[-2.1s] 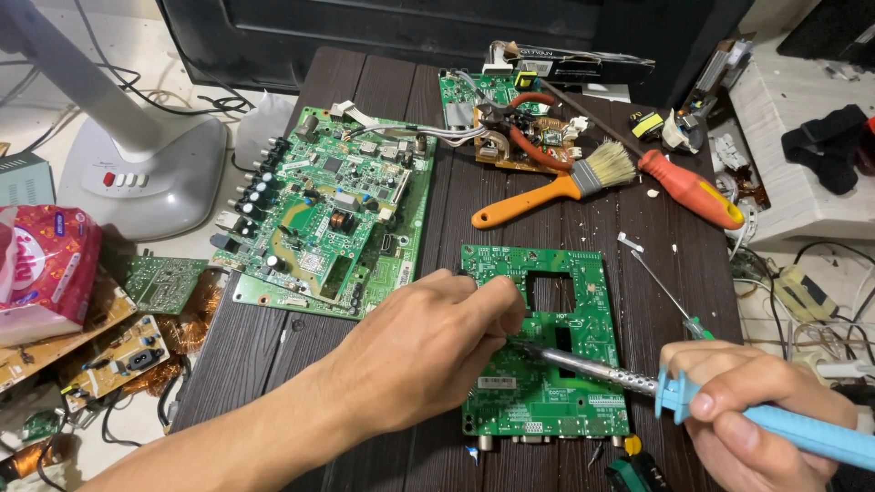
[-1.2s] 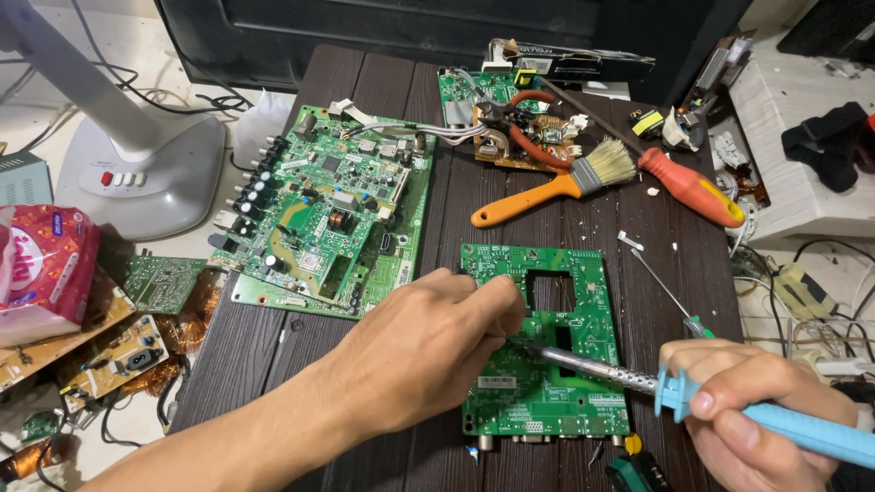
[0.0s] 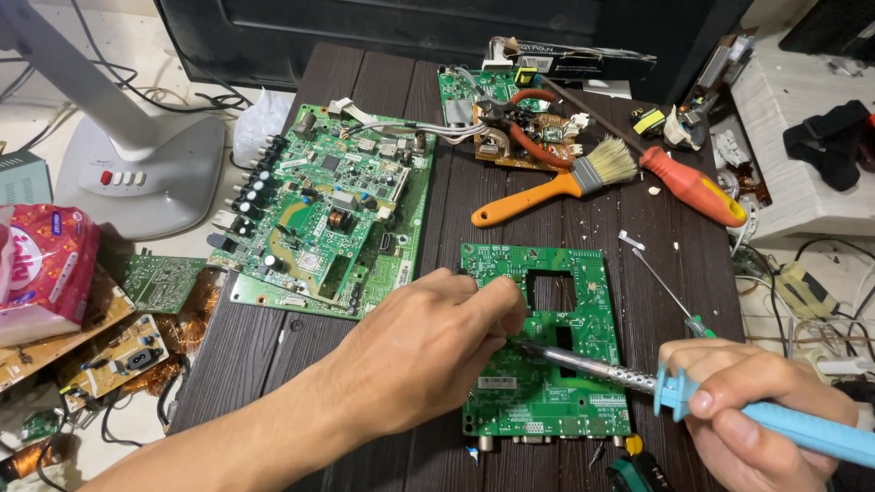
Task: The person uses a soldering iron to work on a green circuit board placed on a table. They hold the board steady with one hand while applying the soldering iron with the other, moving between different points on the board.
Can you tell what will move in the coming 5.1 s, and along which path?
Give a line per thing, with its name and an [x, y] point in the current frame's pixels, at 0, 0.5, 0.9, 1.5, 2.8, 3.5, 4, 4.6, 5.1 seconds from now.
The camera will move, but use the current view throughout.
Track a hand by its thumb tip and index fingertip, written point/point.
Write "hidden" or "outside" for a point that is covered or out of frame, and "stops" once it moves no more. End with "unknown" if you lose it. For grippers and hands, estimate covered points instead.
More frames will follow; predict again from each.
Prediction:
blue-handled soldering iron: [677, 390] [686, 387] [693, 386] [752, 352] outside [850, 57] [751, 101] [793, 72] [761, 71]
green circuit board with copper coil and ports: [314, 210] [314, 210] [314, 210] [314, 210] [314, 210] [314, 210] [314, 210] [314, 210] [337, 225]
left hand: [490, 334]/[500, 323] [491, 333]/[502, 323] [498, 333]/[506, 318] [486, 259]/[453, 264] [492, 280]/[476, 246] [494, 288]/[483, 258] outside/[555, 254] [390, 217]/[283, 53] [400, 278]/[308, 116]
right hand: [725, 424]/[704, 408] [731, 420]/[709, 407] [745, 420]/[720, 404] [788, 383]/[777, 346] outside [805, 97]/[826, 39] [719, 136]/[722, 109] [758, 109]/[756, 90] [723, 109]/[725, 87]

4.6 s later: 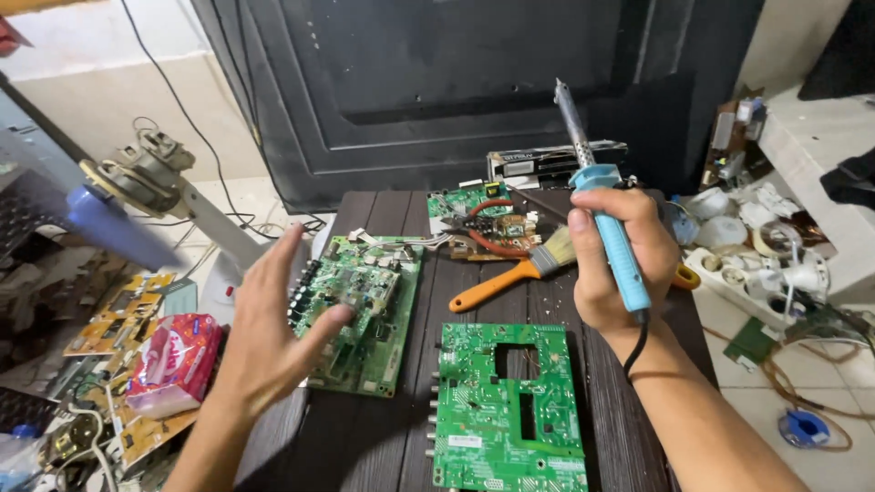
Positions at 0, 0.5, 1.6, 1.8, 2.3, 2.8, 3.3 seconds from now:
blue-handled soldering iron: [597, 187] [583, 187] [584, 189] [583, 188] [584, 186] [572, 189] [625, 176]
green circuit board with copper coil and ports: [342, 312] [348, 314] [434, 321] stops
left hand: [344, 309]/[297, 221] [387, 351]/[324, 247] [435, 311]/[434, 295] [428, 316]/[431, 303] [425, 313]/[425, 306] [428, 312]/[424, 303] [422, 310]/[432, 298]
right hand: [580, 214]/[582, 200] [564, 214]/[567, 199] [569, 217]/[576, 199] [570, 207]/[569, 195] [568, 204]/[566, 193] [553, 208]/[552, 199] [646, 235]/[631, 164]

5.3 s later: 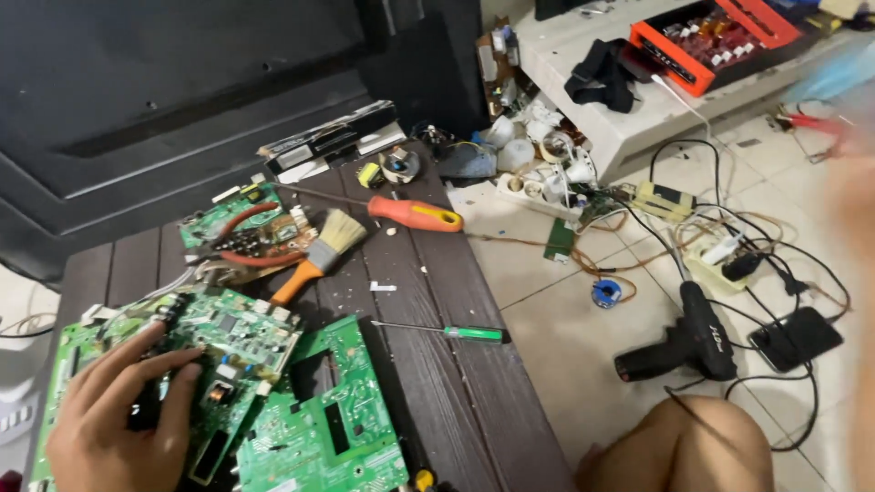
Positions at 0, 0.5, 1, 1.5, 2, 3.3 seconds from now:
blue-handled soldering iron: [827, 82] [535, 289] [531, 316] [529, 328] [529, 328] hidden
green circuit board with copper coil and ports: [212, 369] [206, 375] [204, 377] [205, 378] [206, 376] [194, 375]
red-handled pliers: [242, 242] [242, 242] [242, 242] [242, 242] [242, 242] [209, 230]
left hand: [194, 366]/[191, 354] [191, 370]/[190, 356] [188, 370]/[186, 354] [190, 368]/[186, 354] [188, 366]/[185, 354] [167, 379]/[181, 366]
right hand: [617, 456]/[657, 483] [535, 292]/[531, 286] [532, 323]/[534, 310] [542, 353]/[551, 343] [535, 352]/[555, 322] [200, 258]/[197, 235]

